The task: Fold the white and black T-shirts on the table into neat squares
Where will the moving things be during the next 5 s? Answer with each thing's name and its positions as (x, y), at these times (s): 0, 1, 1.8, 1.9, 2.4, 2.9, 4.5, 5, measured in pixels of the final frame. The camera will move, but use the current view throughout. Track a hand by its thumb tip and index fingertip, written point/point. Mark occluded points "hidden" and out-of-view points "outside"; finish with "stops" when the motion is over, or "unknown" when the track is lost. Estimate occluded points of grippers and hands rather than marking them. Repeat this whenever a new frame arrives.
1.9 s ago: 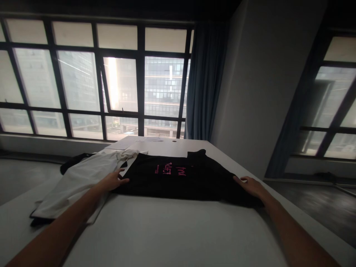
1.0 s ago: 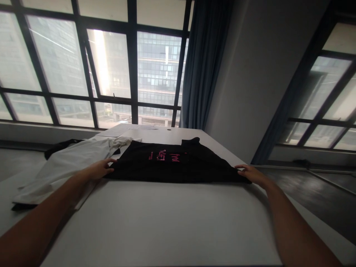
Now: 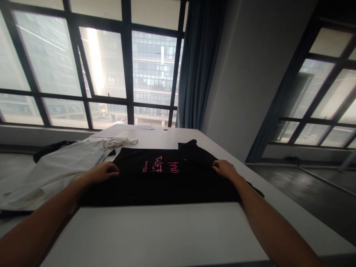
black T-shirt with pink print: (167, 178) (164, 177) (158, 183) (159, 182) (166, 181) (166, 180) (166, 181) (165, 183)
left hand: (121, 174)/(119, 173) (118, 172)/(116, 172) (128, 151)/(132, 149) (127, 149)/(130, 148) (117, 159)/(120, 159) (115, 165)/(118, 165) (125, 173)/(128, 167) (120, 170)/(120, 165)
right hand: (213, 167)/(213, 166) (201, 167)/(204, 165) (190, 148)/(187, 141) (191, 146)/(190, 143) (214, 173)/(215, 167) (207, 177)/(207, 175) (207, 169)/(213, 172) unknown

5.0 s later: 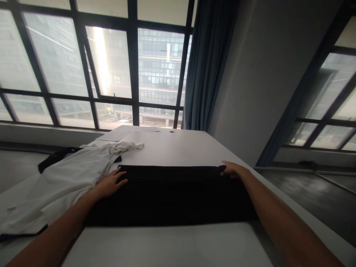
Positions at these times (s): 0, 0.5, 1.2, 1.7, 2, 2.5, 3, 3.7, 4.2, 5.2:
black T-shirt with pink print: (174, 195) (169, 189) (159, 171) (177, 185) (186, 193) (186, 194) (180, 183) (177, 178) (179, 182) (181, 193)
left hand: (127, 180)/(126, 173) (127, 185)/(126, 179) (116, 191)/(125, 185) (149, 220)/(155, 222) (161, 242)/(171, 231) (158, 216)/(166, 222) (154, 182)/(155, 177) (154, 194)/(153, 187) (152, 204)/(153, 197) (155, 190)/(158, 181)

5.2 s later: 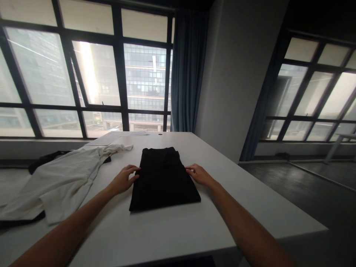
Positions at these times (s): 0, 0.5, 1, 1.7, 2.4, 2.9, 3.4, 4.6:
left hand: (140, 176)/(143, 171) (133, 189)/(143, 182) (135, 184)/(143, 186) (131, 184)/(141, 177) (140, 172)/(141, 167) (136, 190)/(144, 192) (139, 172)/(140, 177) (159, 181)/(154, 172)
right hand: (186, 171)/(184, 169) (194, 184)/(187, 174) (186, 178)/(179, 175) (192, 177)/(184, 175) (192, 174)/(188, 169) (193, 187)/(184, 184) (194, 167)/(191, 167) (172, 178)/(174, 170)

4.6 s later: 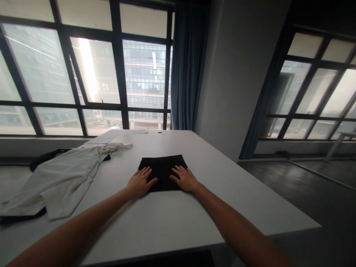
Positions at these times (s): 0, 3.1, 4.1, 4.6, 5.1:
black T-shirt with pink print: (162, 173) (243, 171) stops
white T-shirt: (61, 178) hidden (154, 175) (151, 174) (158, 180)
right hand: (170, 176)/(172, 168) (193, 163)/(195, 160) (178, 167)/(177, 172) (186, 173)/(188, 159) (213, 169)/(213, 163)

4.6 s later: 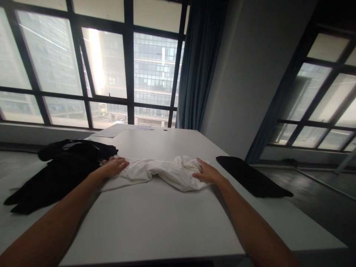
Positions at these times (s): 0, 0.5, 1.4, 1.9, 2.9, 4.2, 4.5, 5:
white T-shirt: (159, 173) (166, 180) (160, 170) (161, 187) (160, 168) (163, 158) (165, 157) (166, 162)
right hand: (194, 175)/(196, 160) (222, 173)/(222, 166) (220, 160)/(213, 163) (210, 175)/(205, 169) (202, 140)/(205, 141) (185, 152)/(190, 152) (194, 163)/(197, 163) (222, 168)/(219, 167)

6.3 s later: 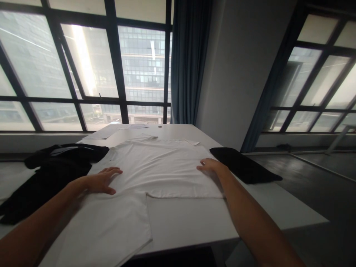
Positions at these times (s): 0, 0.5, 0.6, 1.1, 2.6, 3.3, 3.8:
white T-shirt: (156, 177) (161, 177) (162, 176) (161, 168) (150, 165) (151, 163) (156, 170)
left hand: (114, 193)/(123, 173) (138, 163)/(136, 160) (141, 157)/(137, 152) (143, 144)/(138, 141) (98, 183)/(108, 179) (108, 187)/(108, 188) unknown
right hand: (198, 167)/(200, 164) (193, 162)/(195, 159) (191, 160)/(193, 157) (180, 145)/(183, 143) (225, 173)/(215, 166) (212, 163)/(212, 166) (213, 161)/(215, 163)

